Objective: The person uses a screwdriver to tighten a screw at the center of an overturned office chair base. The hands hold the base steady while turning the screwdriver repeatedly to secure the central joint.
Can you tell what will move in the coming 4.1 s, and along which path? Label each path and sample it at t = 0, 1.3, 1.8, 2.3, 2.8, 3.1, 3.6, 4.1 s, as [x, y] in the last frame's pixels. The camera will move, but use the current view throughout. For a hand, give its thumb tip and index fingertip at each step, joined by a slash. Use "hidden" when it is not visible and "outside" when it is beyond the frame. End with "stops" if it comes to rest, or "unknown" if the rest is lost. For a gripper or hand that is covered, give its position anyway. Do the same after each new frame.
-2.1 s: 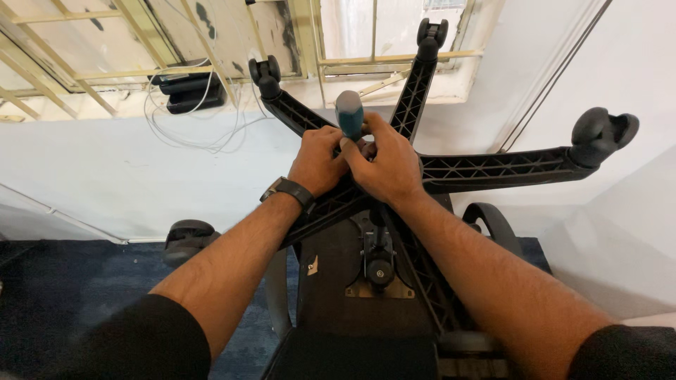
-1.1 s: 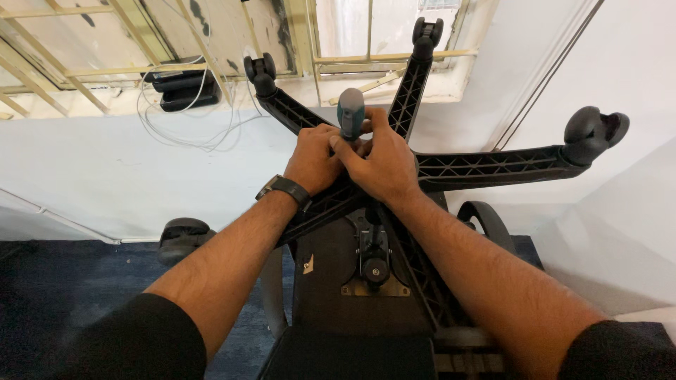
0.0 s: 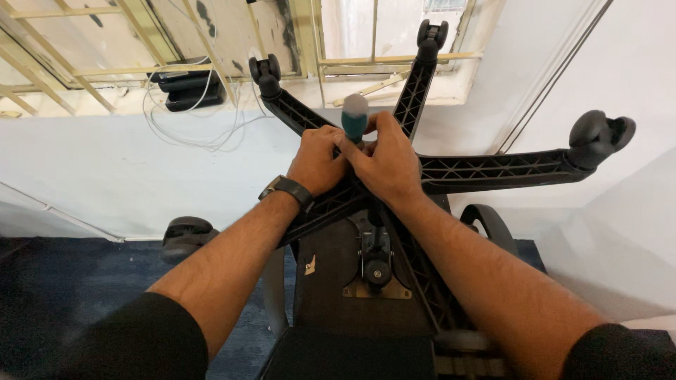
teal and gray screwdriver: [354, 129] [361, 130] [395, 127] [355, 144] [357, 127] [365, 143] [355, 144] [352, 142]
left hand: [353, 148]/[355, 143] [357, 149]/[355, 141] [342, 137]/[351, 130] [359, 162]/[362, 155] [356, 152]/[363, 142] [354, 158]/[363, 148] [350, 160]/[353, 157] [348, 164]/[353, 154]
right hand: [339, 143]/[367, 131] [346, 137]/[360, 133] [369, 133]/[383, 125] [353, 161]/[355, 143] [351, 148]/[364, 130] [350, 149]/[363, 139] [345, 156]/[351, 145] [340, 156]/[367, 145]

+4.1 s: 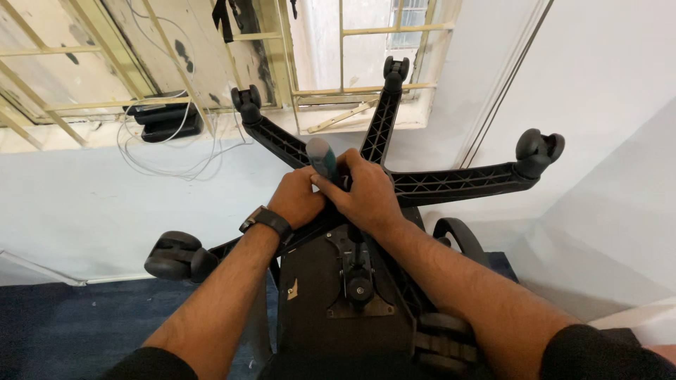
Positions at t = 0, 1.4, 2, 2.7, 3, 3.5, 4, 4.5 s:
right hand: [316, 181]/[341, 170] [321, 183]/[341, 170] [320, 182]/[345, 156] [320, 187]/[331, 158] [319, 188]/[334, 160] [313, 184]/[333, 166] [320, 186]/[326, 150] [313, 181]/[334, 162]

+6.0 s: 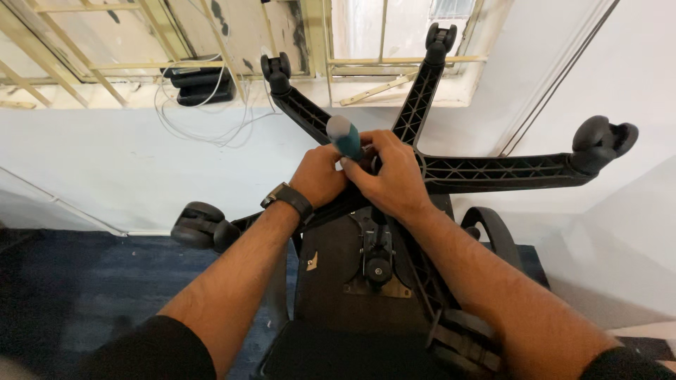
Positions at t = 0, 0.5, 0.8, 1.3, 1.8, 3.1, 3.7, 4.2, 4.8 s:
right hand: [344, 163]/[356, 140] [347, 166]/[359, 136] [343, 166]/[362, 136] [346, 158]/[363, 134] [341, 160]/[372, 136] [342, 162]/[354, 135] [339, 159]/[363, 133] [347, 161]/[358, 138] [348, 159]/[355, 135]

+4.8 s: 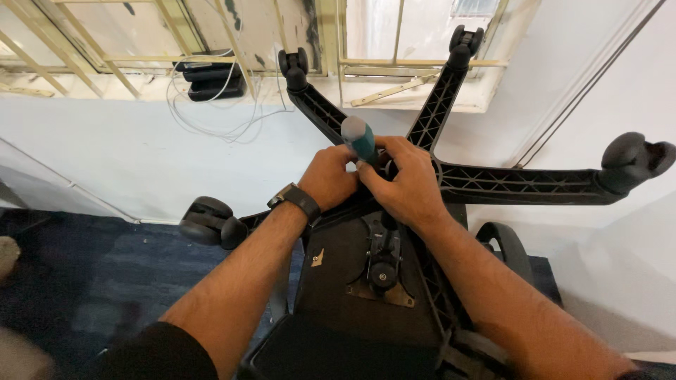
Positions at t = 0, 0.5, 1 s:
right hand: [358, 164]/[367, 139] [359, 166]/[383, 139] [355, 167]/[360, 141]

